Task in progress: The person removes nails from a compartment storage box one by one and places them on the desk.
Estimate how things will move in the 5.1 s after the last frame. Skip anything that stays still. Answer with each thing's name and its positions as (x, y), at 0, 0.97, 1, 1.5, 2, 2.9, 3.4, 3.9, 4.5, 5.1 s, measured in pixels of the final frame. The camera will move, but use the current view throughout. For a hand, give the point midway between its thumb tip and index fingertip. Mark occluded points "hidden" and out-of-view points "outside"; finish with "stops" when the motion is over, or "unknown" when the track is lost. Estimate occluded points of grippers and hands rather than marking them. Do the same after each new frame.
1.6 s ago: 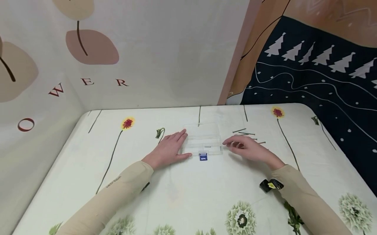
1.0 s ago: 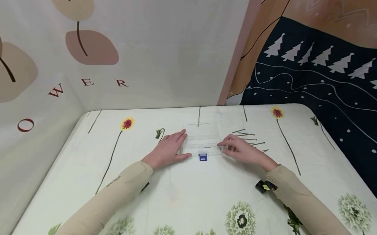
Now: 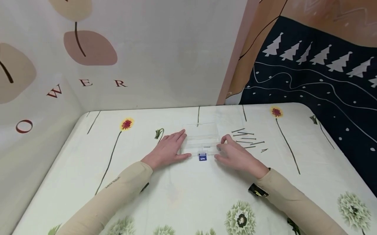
right hand: (211, 152) (212, 152) (212, 152) (212, 152) (213, 154) (212, 148) (211, 151) (211, 151) (210, 156) (206, 159)

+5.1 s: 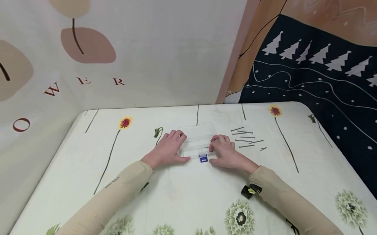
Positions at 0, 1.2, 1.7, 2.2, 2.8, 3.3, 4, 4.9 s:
small dark nail: hidden (212, 152) (216, 148) (221, 146) (231, 147) (241, 145) (257, 145) (264, 147)
right hand: (206, 158) (208, 154) (212, 149) (216, 147) (226, 147) (237, 146) (253, 145) (260, 145)

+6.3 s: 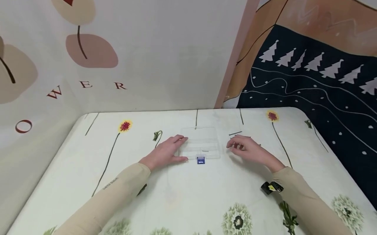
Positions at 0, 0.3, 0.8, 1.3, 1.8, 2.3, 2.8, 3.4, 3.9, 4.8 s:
small dark nail: (205, 151) (205, 151) (205, 151) (205, 151) (205, 154) (205, 154) (206, 156) (209, 157) stops
right hand: (224, 149) (215, 148) (207, 154) (205, 157) (204, 158) (204, 160) (203, 158) (207, 159) stops

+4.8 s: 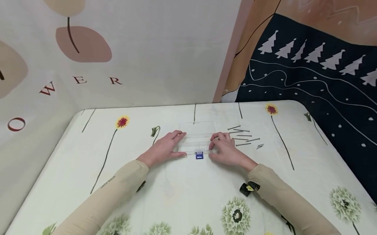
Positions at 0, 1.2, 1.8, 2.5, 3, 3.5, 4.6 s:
small dark nail: (209, 151) (213, 146) (220, 145) (231, 146) (241, 145) (251, 143) (261, 144)
right hand: (206, 154) (208, 147) (216, 147) (227, 147) (237, 147) (247, 145) unknown

